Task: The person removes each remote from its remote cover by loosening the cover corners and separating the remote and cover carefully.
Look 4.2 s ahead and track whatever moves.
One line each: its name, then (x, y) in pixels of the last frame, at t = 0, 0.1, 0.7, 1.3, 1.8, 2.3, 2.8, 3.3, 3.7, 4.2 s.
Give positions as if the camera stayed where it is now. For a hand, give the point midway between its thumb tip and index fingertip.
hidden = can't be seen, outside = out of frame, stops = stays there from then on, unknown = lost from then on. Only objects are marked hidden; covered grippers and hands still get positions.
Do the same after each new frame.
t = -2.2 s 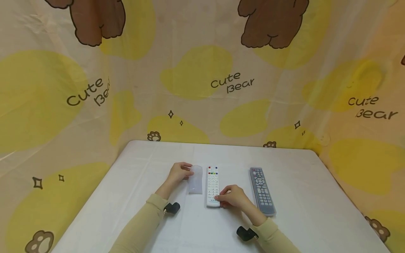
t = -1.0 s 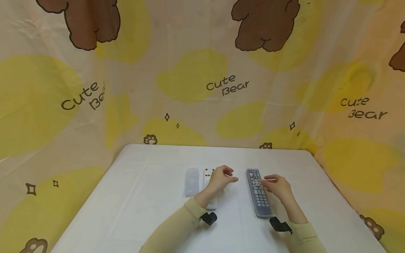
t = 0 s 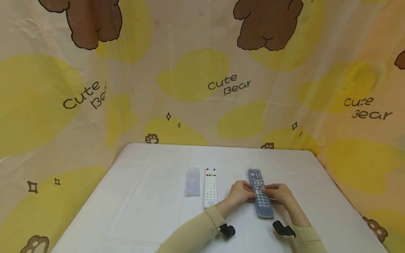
black remote control: (260, 193) (260, 193) (260, 185) (259, 173) (260, 168) (259, 178) (251, 185) (251, 190) (251, 193) (251, 194)
long translucent remote cover: (260, 193) (260, 193) (260, 185) (259, 174) (260, 169) (259, 178) (251, 187) (251, 191) (251, 195) (251, 195)
left hand: (253, 193) (253, 193) (253, 185) (251, 176) (251, 172) (246, 175) (244, 180) (243, 183) (243, 186) (243, 188)
right hand: (263, 190) (263, 190) (264, 182) (263, 171) (262, 171) (261, 175) (256, 180) (255, 185) (255, 189) (254, 191)

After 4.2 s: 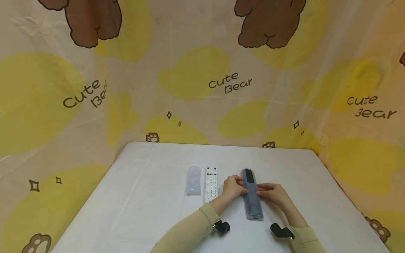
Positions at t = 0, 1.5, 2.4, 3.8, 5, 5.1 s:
black remote control: (252, 193) (252, 193) (252, 190) (252, 184) stops
long translucent remote cover: (252, 195) (252, 194) (252, 191) (252, 186) stops
left hand: (244, 187) (243, 173) (245, 166) (247, 161) stops
right hand: (255, 190) (255, 190) (257, 186) (258, 160) stops

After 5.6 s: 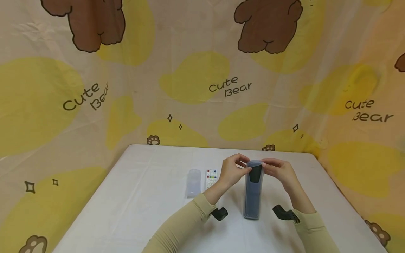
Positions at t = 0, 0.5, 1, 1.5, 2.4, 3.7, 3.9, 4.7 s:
left hand: (248, 164) (247, 165) (246, 164) (247, 161) (249, 162) (245, 171) (245, 174) (244, 180)
right hand: (261, 161) (260, 161) (259, 161) (260, 160) (262, 160) (262, 170) (263, 172) (263, 177)

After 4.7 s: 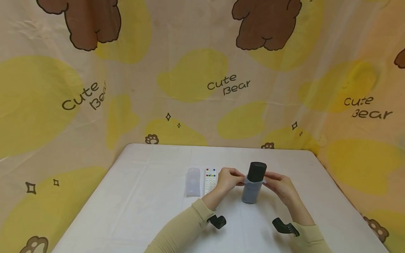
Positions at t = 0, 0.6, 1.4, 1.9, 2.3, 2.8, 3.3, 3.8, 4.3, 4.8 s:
left hand: (243, 178) (242, 181) (241, 185) (240, 188) (240, 189) (240, 190) (240, 191) (239, 193) (241, 193) (242, 191)
right hand: (262, 175) (260, 181) (260, 186) (259, 189) (259, 190) (258, 192) stops

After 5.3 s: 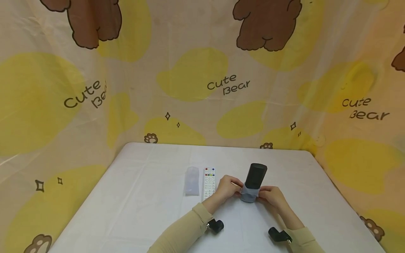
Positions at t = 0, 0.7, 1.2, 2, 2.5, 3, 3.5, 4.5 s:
black remote control: (253, 183) (253, 181) (253, 181) (254, 180) (255, 176) (257, 176) (258, 175) (260, 173)
long translucent remote cover: (249, 193) (250, 193) (250, 193) (250, 192) (250, 188) (250, 188) (246, 185) (245, 183)
left hand: (240, 189) (241, 189) (241, 188) (240, 187) (239, 187) (240, 184) (237, 180) (234, 180)
right hand: (256, 194) (257, 189) (260, 173) (257, 168) (261, 165) (264, 167) (268, 169) (271, 166)

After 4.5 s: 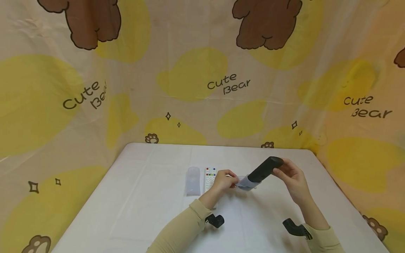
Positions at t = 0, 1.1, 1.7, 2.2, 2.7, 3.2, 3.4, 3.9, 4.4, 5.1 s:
black remote control: (261, 173) (266, 174) (270, 176) (274, 178) (274, 182) (273, 187) (271, 189) (268, 191) (266, 193) (264, 192)
long translucent remote cover: (247, 183) (248, 183) (247, 181) (247, 179) (247, 176) (248, 174) (248, 173) (247, 172) (247, 170) (244, 168)
left hand: (235, 181) (235, 181) (234, 178) (235, 174) (235, 171) (235, 168) (235, 167) (234, 164) (234, 162) (232, 160)
right hand: (273, 166) (279, 169) (286, 175) (290, 179) (293, 183) (291, 188) (290, 190) (283, 196) (279, 202) (279, 203)

